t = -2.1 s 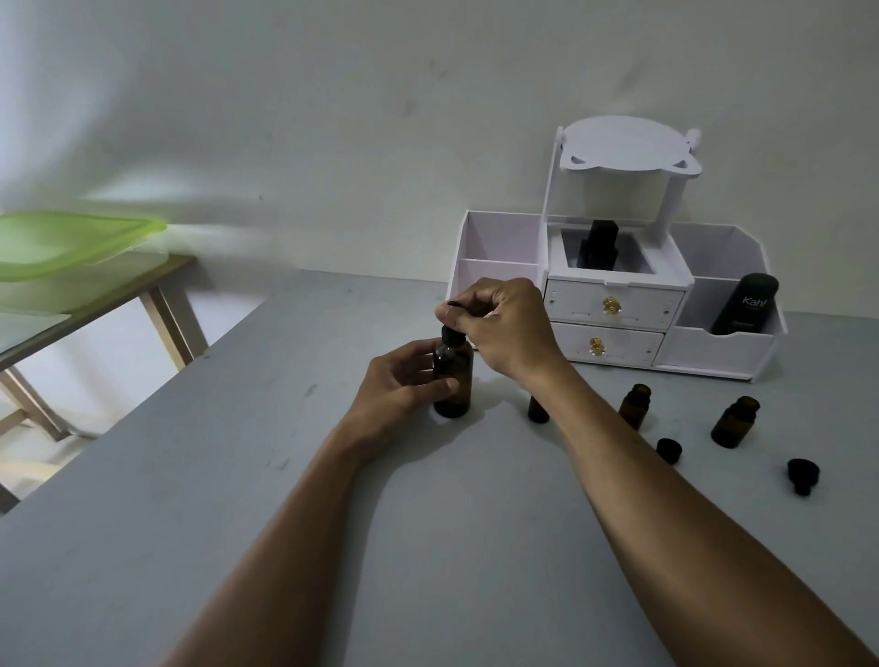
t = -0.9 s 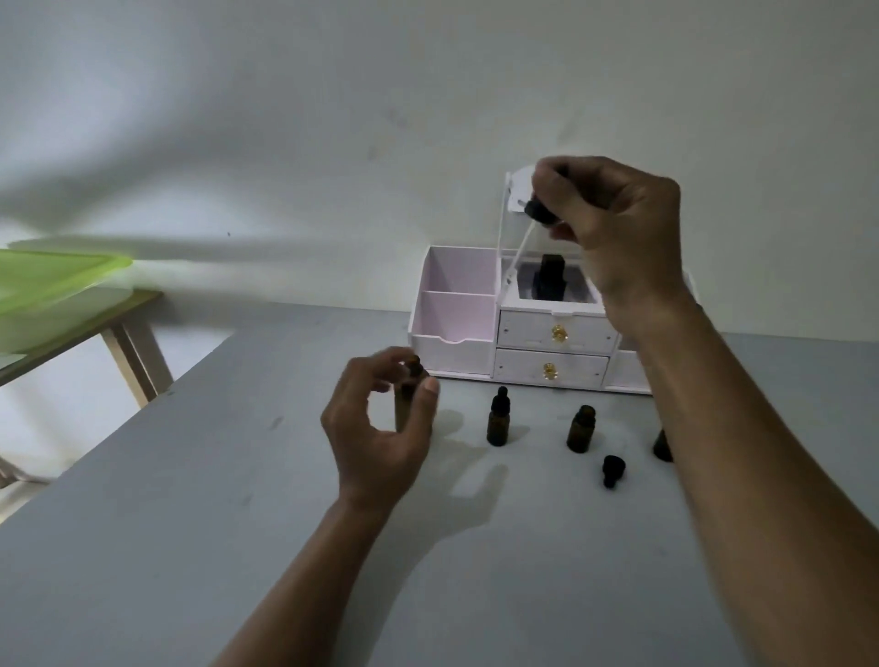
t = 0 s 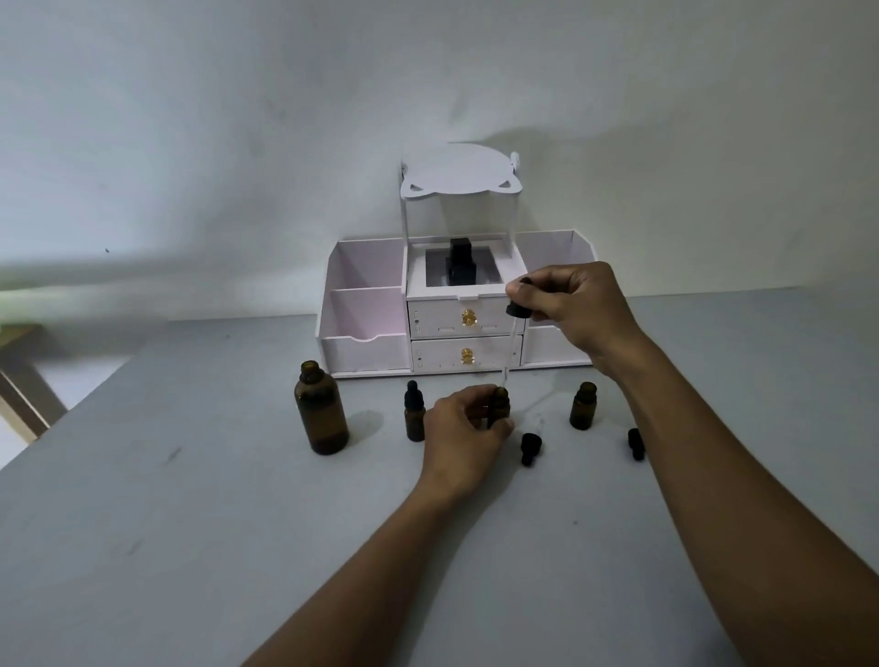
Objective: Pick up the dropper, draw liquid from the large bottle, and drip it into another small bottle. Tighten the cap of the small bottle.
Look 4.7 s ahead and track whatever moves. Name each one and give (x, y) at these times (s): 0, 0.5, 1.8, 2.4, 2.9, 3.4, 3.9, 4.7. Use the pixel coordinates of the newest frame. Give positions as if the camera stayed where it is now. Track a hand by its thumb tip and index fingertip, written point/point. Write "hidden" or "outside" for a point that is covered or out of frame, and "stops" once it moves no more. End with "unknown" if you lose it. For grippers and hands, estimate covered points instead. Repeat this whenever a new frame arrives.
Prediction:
large glass dropper with black cap: (518, 314) (513, 323) (507, 275) (352, 293) (305, 320) (309, 367) stops
small black dropper cap: (530, 446) (530, 446) (530, 446) (530, 446) (530, 446) (530, 446) (530, 446) (528, 353)
left hand: (508, 419)/(494, 383) (505, 418)/(497, 386) (474, 442)/(457, 387) (304, 414)/(312, 377) (314, 420)/(314, 381) (304, 404)/(298, 371) (438, 425)/(438, 413) (509, 423)/(485, 383)
right hand: (510, 286)/(510, 283) (504, 296)/(504, 296) (505, 249)/(505, 239) (352, 271)/(355, 267) (301, 302)/(302, 269) (314, 348)/(318, 314) (531, 442)/(500, 426) (530, 350)/(536, 331)

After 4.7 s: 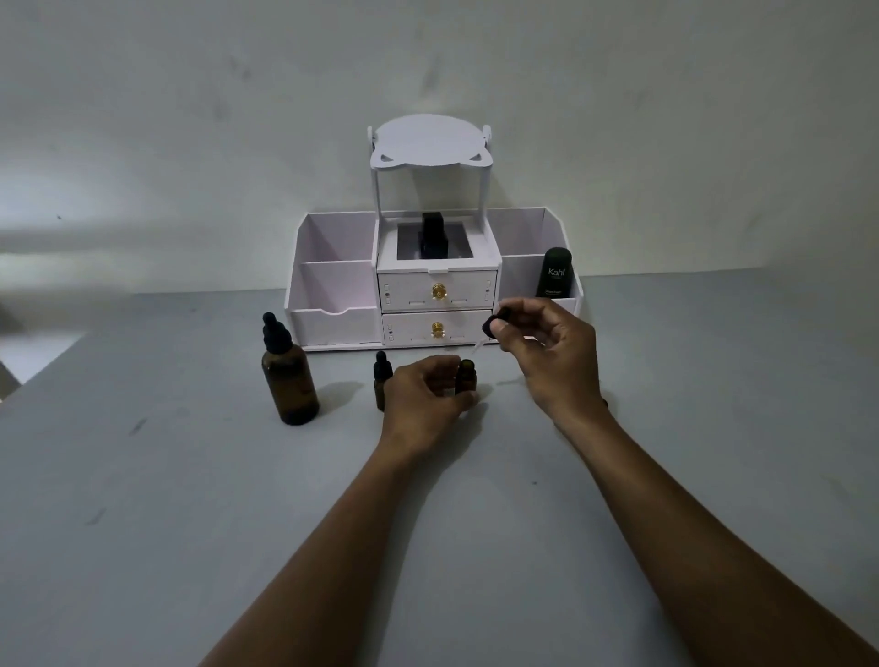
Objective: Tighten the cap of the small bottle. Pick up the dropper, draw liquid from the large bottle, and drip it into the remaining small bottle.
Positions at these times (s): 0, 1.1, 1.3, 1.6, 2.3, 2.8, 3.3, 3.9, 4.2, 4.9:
large glass dropper with black cap: (277, 338) (277, 338) (277, 338) (277, 338) (277, 338) (277, 338) (277, 338) (272, 357) (272, 352) (271, 346)
small black dropper cap: (494, 325) (466, 361) stops
left hand: (476, 393)/(455, 355) (473, 387)/(470, 361) (471, 388)/(472, 364) (472, 388)/(472, 362) (472, 390)/(473, 364) (472, 392)/(468, 360) (307, 352)/(300, 331) (288, 397)/(280, 357) stops
right hand: (496, 322)/(502, 304) (474, 352)/(468, 329) (466, 355)/(471, 338) (462, 355)/(468, 332) (467, 353)/(470, 331) (471, 356)/(472, 331) (394, 314)/(384, 304) (251, 321)/(259, 314) (253, 318)/(258, 313) (259, 312)/(256, 326)

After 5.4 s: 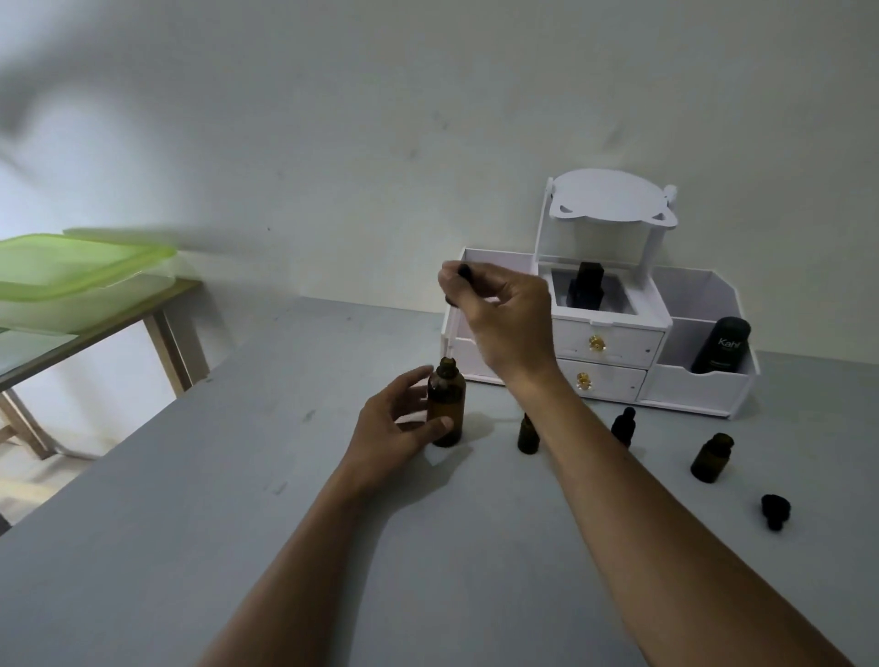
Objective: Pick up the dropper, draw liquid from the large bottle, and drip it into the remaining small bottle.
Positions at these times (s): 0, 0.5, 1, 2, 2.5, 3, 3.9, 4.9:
large glass dropper with black cap: (456, 297) (667, 249) (758, 324) (754, 367) (754, 368) (760, 329) (503, 294) (447, 366)
left hand: (445, 423)/(436, 368) (580, 433)/(580, 423) (724, 482)/(678, 417) (712, 468)/(713, 434) (706, 470)/(710, 437) (716, 483)/(695, 421) (444, 409)/(438, 372) (442, 417)/(444, 381)
right hand: (446, 270)/(442, 268) (674, 204)/(663, 210) (762, 294)/(751, 297) (751, 337)/(743, 339) (741, 338)/(739, 342) (758, 304)/(753, 293) (510, 277)/(515, 270) (443, 349)/(445, 339)

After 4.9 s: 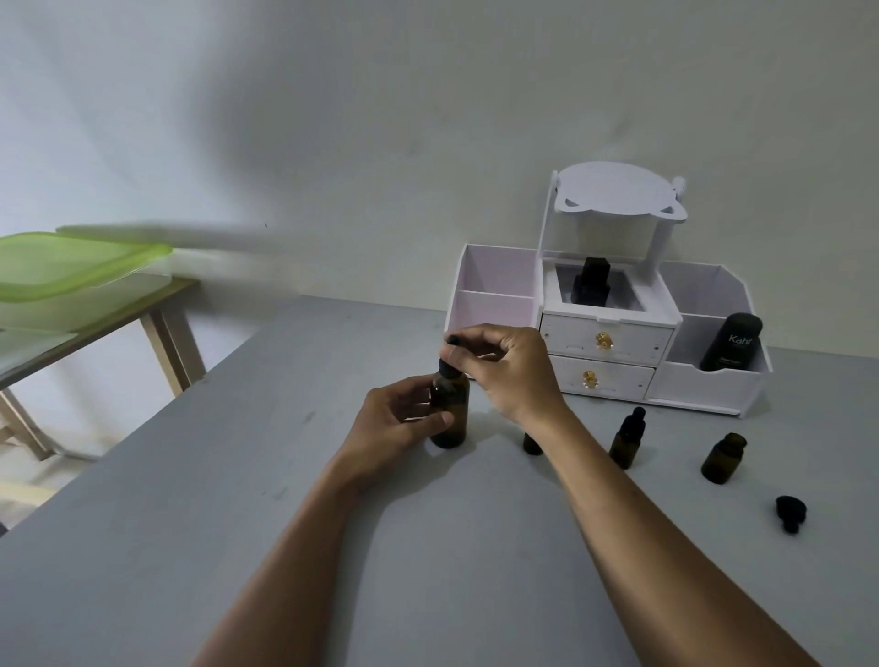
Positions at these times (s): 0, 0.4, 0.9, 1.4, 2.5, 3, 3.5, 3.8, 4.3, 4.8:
large glass dropper with black cap: (450, 366) (451, 367) (450, 362) (513, 249) (811, 353) (784, 366) (796, 358) (797, 316) (549, 302) (506, 306)
left hand: (446, 418)/(447, 382) (445, 417)/(447, 381) (446, 419)/(445, 380) (432, 366)/(392, 326) (745, 474)/(712, 421) (724, 472)/(730, 439) (730, 474)/(712, 423) (722, 498)/(701, 431) (431, 369)/(413, 340) (455, 417)/(449, 371)
right hand: (446, 349)/(448, 338) (445, 346)/(449, 345) (446, 339)/(450, 335) (517, 223)/(521, 216) (809, 330)/(812, 326) (785, 347)/(788, 345) (795, 334)/(797, 332) (804, 288)/(800, 285) (555, 287)/(558, 276) (513, 290)/(515, 279)

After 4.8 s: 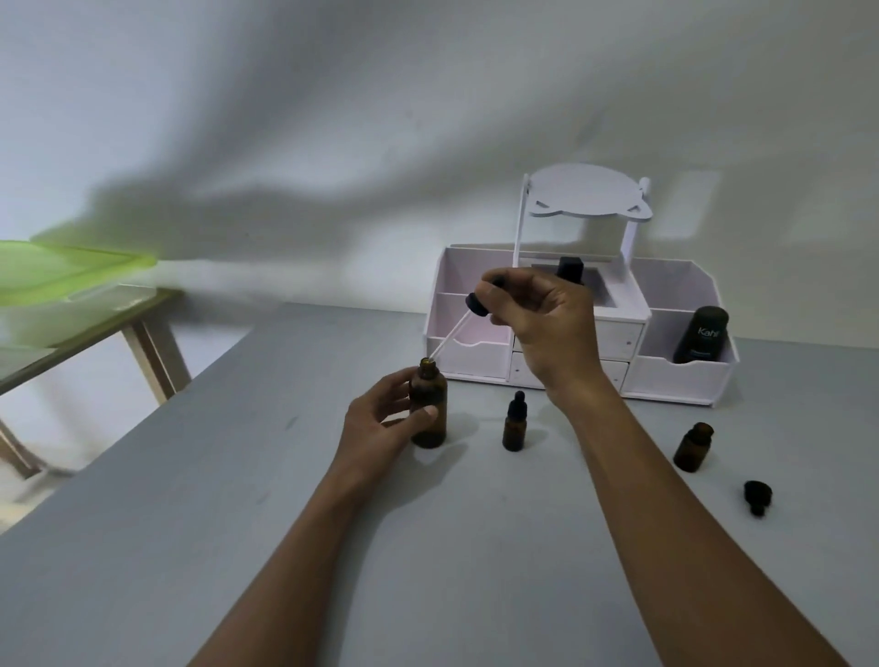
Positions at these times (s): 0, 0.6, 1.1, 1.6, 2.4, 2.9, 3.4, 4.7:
large glass dropper with black cap: (475, 307) (427, 339) (430, 348) (447, 300) (742, 305) (743, 345) (747, 348) (740, 359)
left hand: (432, 416)/(426, 372) (430, 414)/(427, 372) (431, 412)/(427, 370) (427, 393)/(388, 343) (717, 466)/(678, 413) (714, 460)/(676, 409) (695, 455)/(686, 419) (689, 453)/(692, 425)
right hand: (481, 291)/(482, 280) (420, 322)/(420, 312) (426, 326)/(426, 330) (446, 277)/(447, 274) (750, 277)/(744, 271) (742, 323)/(743, 319) (748, 329)/(746, 323) (737, 339)/(737, 329)

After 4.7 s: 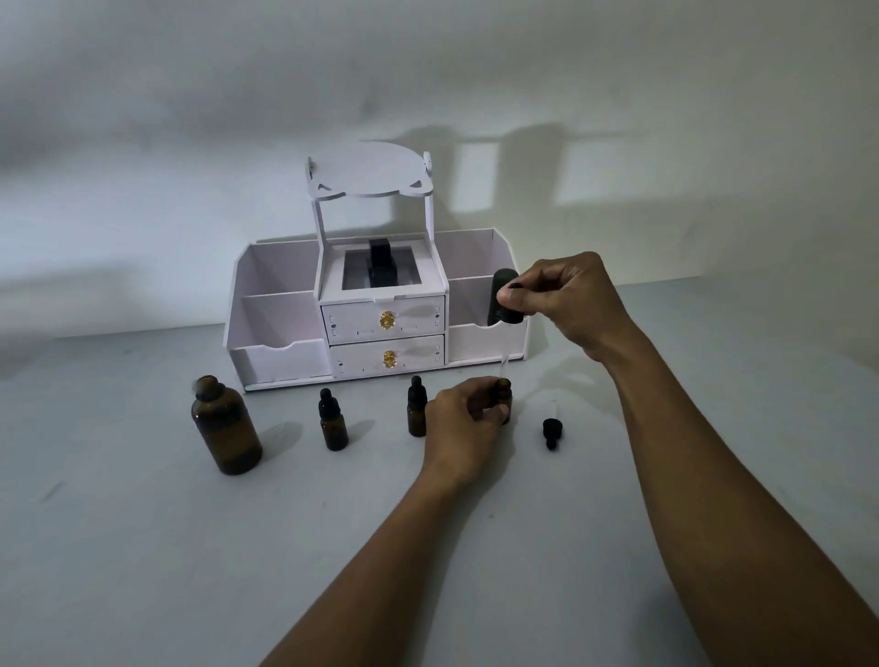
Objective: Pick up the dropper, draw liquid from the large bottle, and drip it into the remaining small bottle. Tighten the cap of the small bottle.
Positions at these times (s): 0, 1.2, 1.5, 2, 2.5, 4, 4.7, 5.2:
large glass dropper with black cap: (511, 315) (231, 284) (236, 299) (190, 370) (206, 383) stops
small black dropper cap: (552, 430) (552, 430) (552, 430) (552, 430) (552, 430) (523, 353) (504, 380) (505, 379)
left hand: (497, 408)/(498, 381) (212, 443)/(203, 386) (227, 444)/(214, 396) (228, 439)/(216, 393) (207, 429)/(170, 377) (503, 411)/(485, 373) (502, 405)/(504, 376) (507, 405)/(503, 376)
right hand: (504, 297)/(503, 288) (237, 270)/(242, 247) (239, 282)/(242, 260) (177, 357)/(167, 332) (253, 348)/(253, 318) (523, 356)/(525, 336) (498, 384)/(501, 352) (507, 373)/(500, 350)

